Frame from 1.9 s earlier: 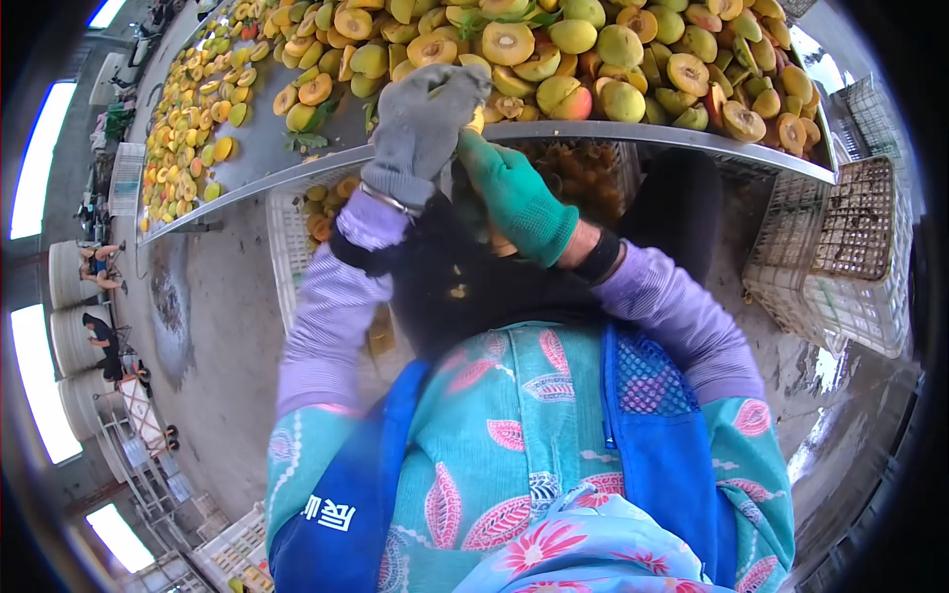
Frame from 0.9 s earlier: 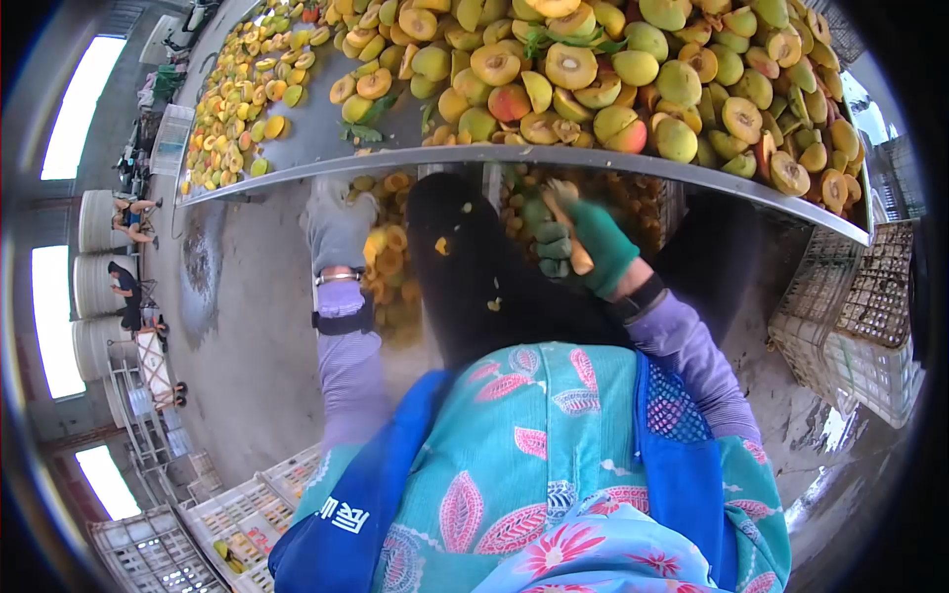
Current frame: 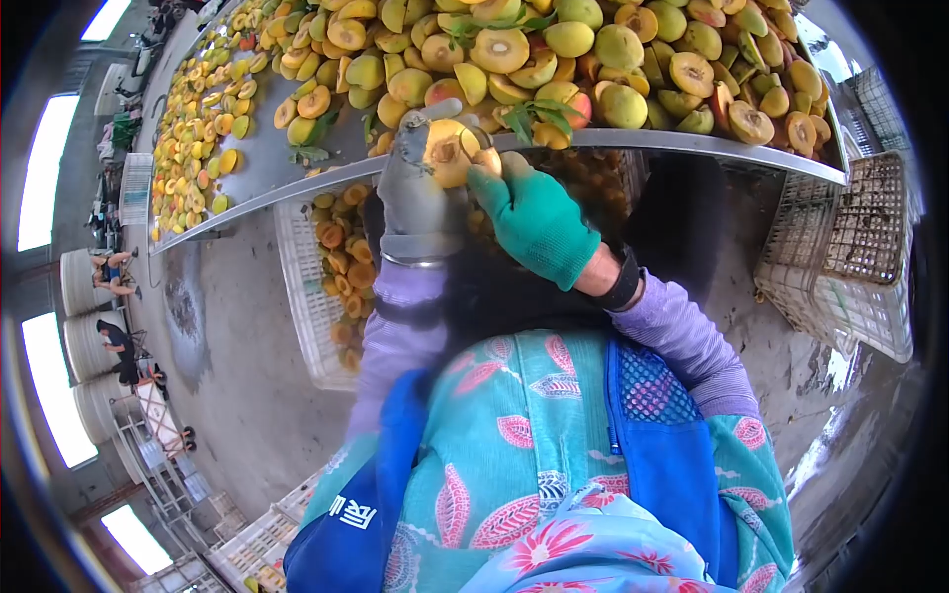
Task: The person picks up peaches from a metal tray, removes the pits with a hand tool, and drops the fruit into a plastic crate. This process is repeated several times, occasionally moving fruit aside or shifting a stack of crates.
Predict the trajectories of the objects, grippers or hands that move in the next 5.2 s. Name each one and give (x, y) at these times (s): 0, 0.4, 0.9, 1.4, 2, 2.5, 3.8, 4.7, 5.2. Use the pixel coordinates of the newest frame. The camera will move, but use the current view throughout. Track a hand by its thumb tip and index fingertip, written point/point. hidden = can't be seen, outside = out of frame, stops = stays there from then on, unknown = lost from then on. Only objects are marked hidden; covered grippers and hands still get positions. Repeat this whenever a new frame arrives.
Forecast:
wooden-handled pitting tool: (488, 163) (481, 195) (495, 232) (473, 214) (517, 194) (453, 158) (501, 200) (474, 223) (459, 229)
yellow peach half: (449, 150) (464, 146) (479, 147) (400, 170) hidden hidden hidden hidden hidden
yellow peach half: hidden hidden hidden hidden (394, 93) (439, 133) (485, 123) (463, 139) (430, 161)
left hand: (409, 122)/(448, 109) (434, 121)/(456, 118) (466, 106)/(493, 116) (365, 150)/(404, 145) (394, 102)/(402, 79) (427, 116)/(430, 106) (477, 106)/(490, 99) (456, 107)/(474, 108) (391, 126)/(437, 133)
right hand: (476, 173)/(493, 183) (460, 184)/(465, 194) (474, 162)/(462, 202) (451, 163)/(458, 208) (496, 143)/(488, 163) (441, 163)/(463, 172) (483, 142)/(482, 190) (457, 151)/(446, 190) (436, 175)/(443, 213)

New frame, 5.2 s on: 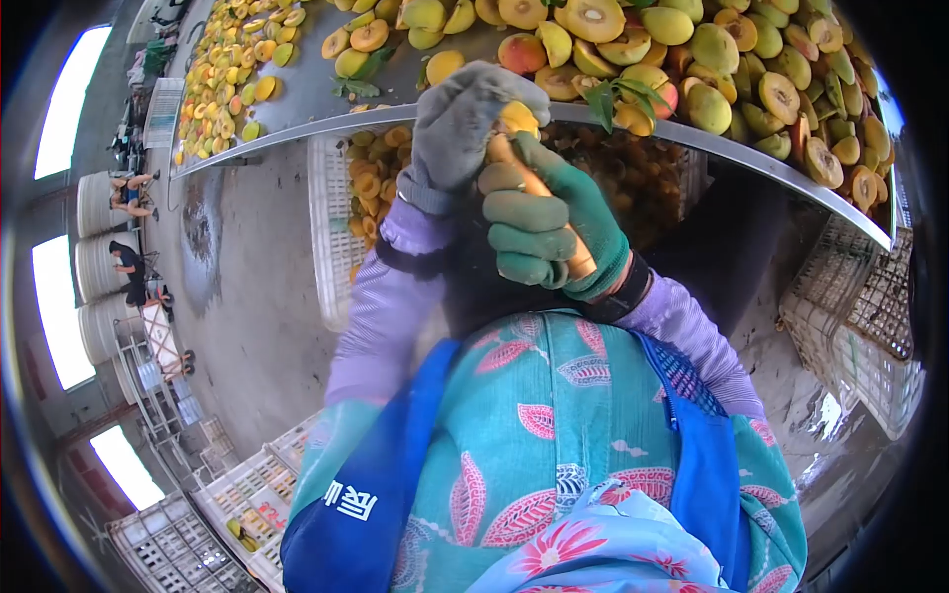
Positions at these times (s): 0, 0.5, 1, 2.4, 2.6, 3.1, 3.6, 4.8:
wooden-handled pitting tool: (538, 203) (581, 188) (510, 103) (543, 192) (546, 172) (581, 187) (462, 104) (520, 149)
yellow peach half: (443, 68) (443, 68) (443, 68) (525, 83) (502, 82) hidden hidden hidden
yellow peach half: (369, 36) (369, 36) (369, 36) (369, 36) (369, 36) (352, 20) (456, 84) (529, 60)
left hand: (482, 71)/(527, 90) (407, 89)/(386, 81) (440, 66)/(447, 35) (509, 41)/(528, 51) (457, 43)/(510, 60) (380, 46)/(369, 21) (440, 67)/(456, 58) (513, 29)/(523, 36)
right hand: (520, 136)/(526, 183) (575, 134)/(556, 161) (501, 106)/(515, 120) (516, 112)/(488, 145) (539, 106)/(526, 155) (573, 123)/(550, 159) (453, 120)/(483, 118) (516, 70)/(482, 123)

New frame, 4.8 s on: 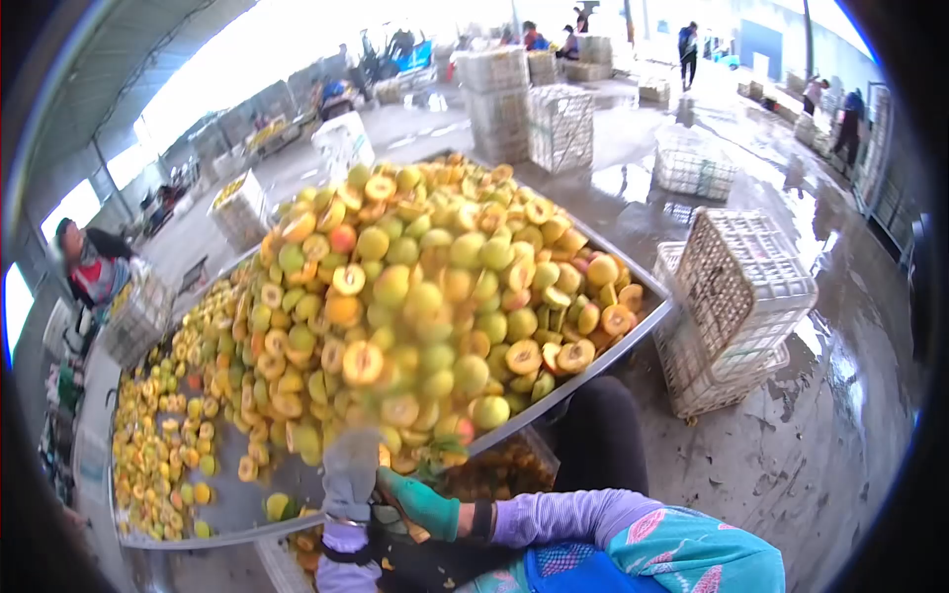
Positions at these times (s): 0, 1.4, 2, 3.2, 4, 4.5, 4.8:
wooden-handled pitting tool: (400, 506) (457, 518) (364, 498) (383, 498) (414, 521) (414, 520) (393, 481)
yellow peach half: (381, 455) (329, 567) hidden hidden hidden hidden hidden
yellow-green peach half: (277, 507) (277, 507) (318, 494) (367, 499) (385, 483) (392, 480) (384, 464)
green leaf sprig: (303, 498) (303, 498) (332, 513) (376, 532) (387, 485) (398, 474) (389, 462)
left hand: (365, 443)/(372, 442) (299, 525)/(289, 524) (300, 485)/(312, 467) (326, 486)/(364, 476) (358, 470)/(374, 464) (377, 461)/(376, 446) (358, 454)/(370, 446)
right hand: (377, 469)/(376, 502) (436, 492)/(429, 506) (363, 507)/(377, 504) (384, 510)/(401, 500) (382, 500)/(390, 518) (380, 486)/(386, 508) (382, 487)/(390, 494)

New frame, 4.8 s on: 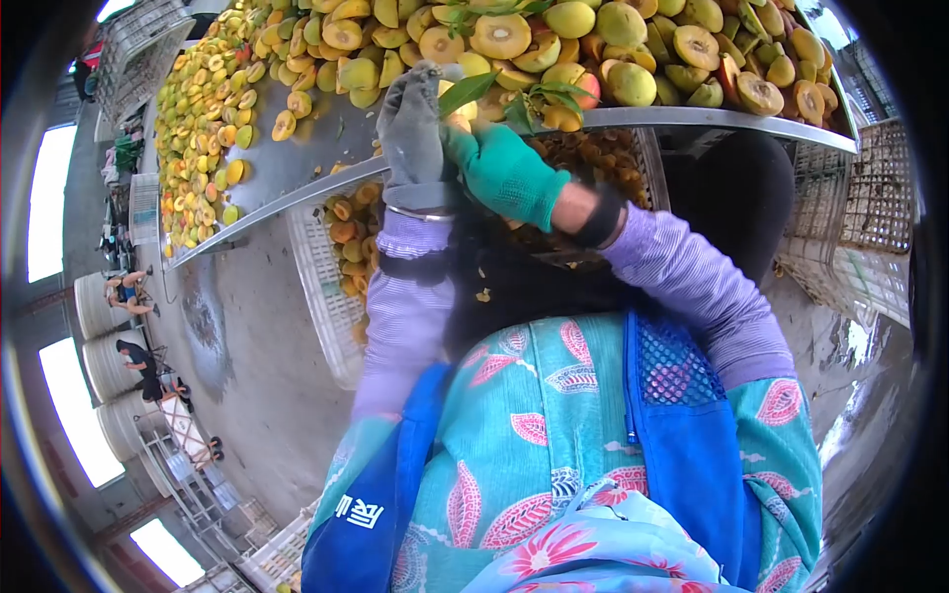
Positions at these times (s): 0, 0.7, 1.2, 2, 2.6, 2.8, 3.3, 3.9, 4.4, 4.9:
wooden-handled pitting tool: (463, 130) (486, 193) (543, 226) (480, 117) (469, 149) (468, 154) (490, 222) (465, 237) (549, 209) (609, 180)
yellow-green peach half: (457, 104) (480, 120) (334, 232) hidden hidden hidden hidden hidden hidden hidden
yellow-green peach half: (357, 74) (357, 74) (357, 74) (429, 116) (452, 129) (454, 127) (478, 127) (405, 163) hidden hidden
green leaf sprig: (466, 93) (479, 104) (520, 145) (442, 105) (536, 114) stops
left hand: (419, 82)/(442, 72) (462, 72)/(484, 86) (317, 167)/(312, 168) (432, 103)/(424, 78) (420, 104)/(446, 98) (416, 102)/(444, 96) (470, 80)/(483, 88) (358, 134)/(403, 125) (421, 163)/(378, 130) (484, 161)/(497, 121)
right hand: (442, 134)/(452, 151) (449, 130)/(449, 170) (515, 163)/(504, 195) (474, 116)/(480, 134) (456, 160)/(484, 165) (452, 165)/(473, 171) (459, 145)/(455, 184) (423, 183)/(425, 226) (530, 152)/(524, 189) (602, 110)/(583, 155)

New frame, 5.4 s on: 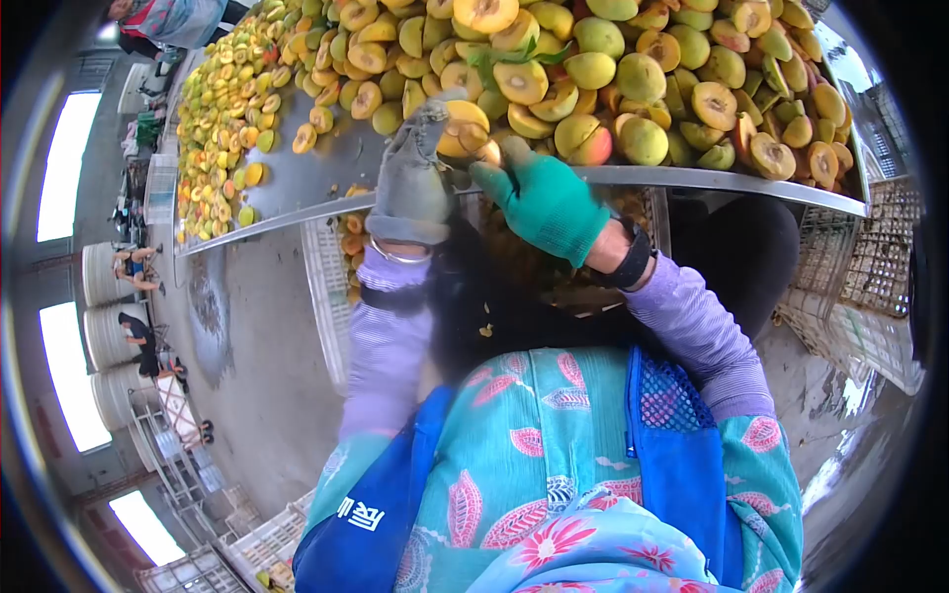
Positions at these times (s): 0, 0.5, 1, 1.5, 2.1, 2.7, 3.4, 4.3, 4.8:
wooden-handled pitting tool: (488, 154) (488, 173) (515, 243) (502, 266) (477, 278) (539, 240) (556, 136) (667, 188) (721, 221)
yellow peach half: (461, 130) (463, 157) (495, 144) (485, 172) (450, 189) hidden hidden hidden hidden
red-blushed peach: (464, 135) (464, 135) (464, 135) (464, 135) (464, 135) (464, 134) (527, 142) hidden hidden
left hand: (445, 120)/(457, 105) (472, 145)/(466, 127) (480, 121)/(484, 109) (458, 128)/(493, 150) (426, 148)/(465, 167) (449, 147)/(429, 111) (496, 144)/(519, 134) (619, 209)/(621, 196) (405, 152)/(396, 154)
right hand: (484, 167)/(511, 170) (476, 184)/(498, 188) (492, 169)/(487, 207) (477, 195)/(471, 235) (450, 213)/(442, 261) (528, 184)/(516, 220) (526, 151)/(538, 146) unknown

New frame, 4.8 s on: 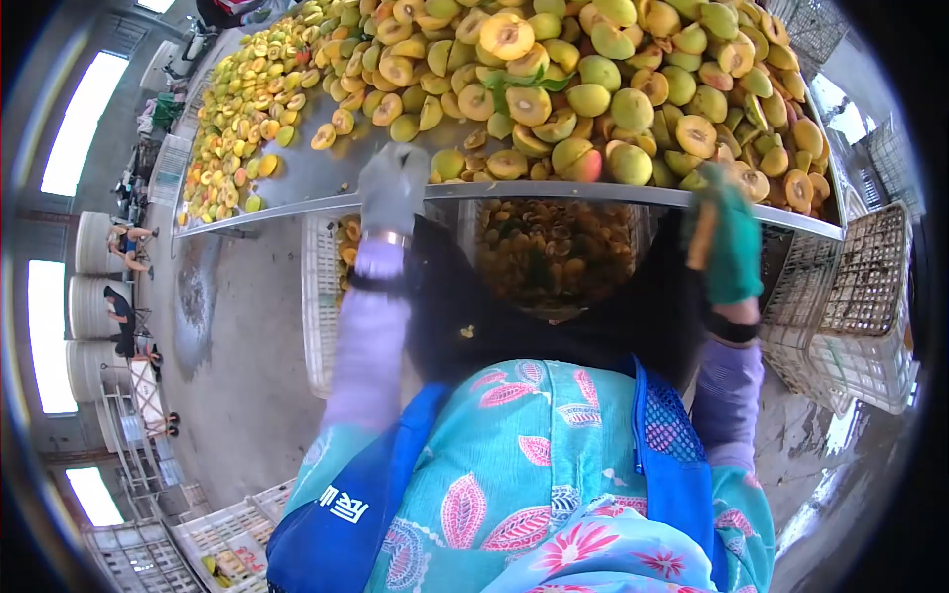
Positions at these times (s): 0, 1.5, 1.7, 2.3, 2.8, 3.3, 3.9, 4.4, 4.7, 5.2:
wooden-handled pitting tool: (701, 230) (491, 208) (498, 221) (529, 259) (535, 286) (533, 268) (491, 187) (475, 219) (489, 263) (494, 282)
yellow-green peach half: (446, 163) (480, 197) (493, 208) (518, 188) (527, 192) (359, 261) hidden hidden hidden hidden
yellow-green peach half: (405, 127) (405, 127) (405, 127) (405, 127) (405, 127) (405, 127) (416, 159) (463, 200) (476, 195) (492, 202)
left hand: (423, 153)/(414, 155) (467, 169)/(488, 166) (480, 164)/(503, 176) (508, 146)/(527, 161) (534, 181)/(540, 175) (359, 219)/(358, 222) (408, 160)/(420, 145) (451, 174)/(470, 175) (457, 164)/(479, 169) (494, 162)/(508, 178)
right hand: (719, 174)/(702, 173) (484, 224)/(513, 226) (496, 233)/(512, 228) (507, 205)/(494, 239) (527, 205)/(513, 248) (526, 223)/(510, 252) (483, 188)/(488, 206) (464, 229)/(484, 236) (468, 221)/(466, 240) (486, 216)/(469, 253)

